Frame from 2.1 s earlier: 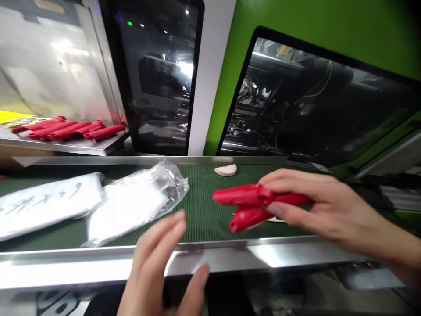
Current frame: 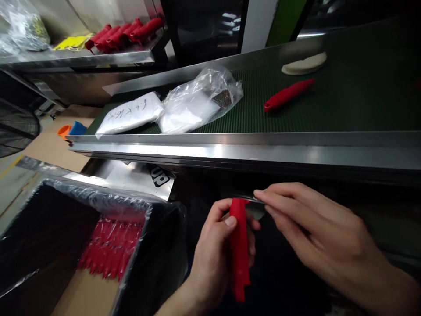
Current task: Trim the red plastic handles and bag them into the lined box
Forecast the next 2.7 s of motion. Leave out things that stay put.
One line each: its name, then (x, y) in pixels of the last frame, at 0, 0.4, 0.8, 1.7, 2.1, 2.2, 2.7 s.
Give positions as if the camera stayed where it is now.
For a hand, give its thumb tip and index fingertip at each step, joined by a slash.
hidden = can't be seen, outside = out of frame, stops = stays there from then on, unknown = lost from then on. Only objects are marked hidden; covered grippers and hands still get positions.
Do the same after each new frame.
red plastic handle: (239, 248) (239, 254) (239, 255) (229, 236) (220, 226) (219, 224) (220, 222)
cream-handled trimming knife: (262, 203) (259, 205) (259, 205) (262, 233) (259, 248) (258, 248) (285, 233)
left hand: (234, 216)/(242, 210) (234, 218)/(244, 215) (234, 219)/(245, 215) (222, 203)/(231, 199) (214, 195)/(220, 191) (213, 194)/(220, 190) (213, 190)/(219, 186)
right hand: (279, 212)/(257, 194) (279, 221)/(258, 204) (277, 221)/(257, 205) (272, 246)/(246, 236) (265, 267)/(242, 251) (264, 268)/(240, 253) (276, 244)/(269, 219)

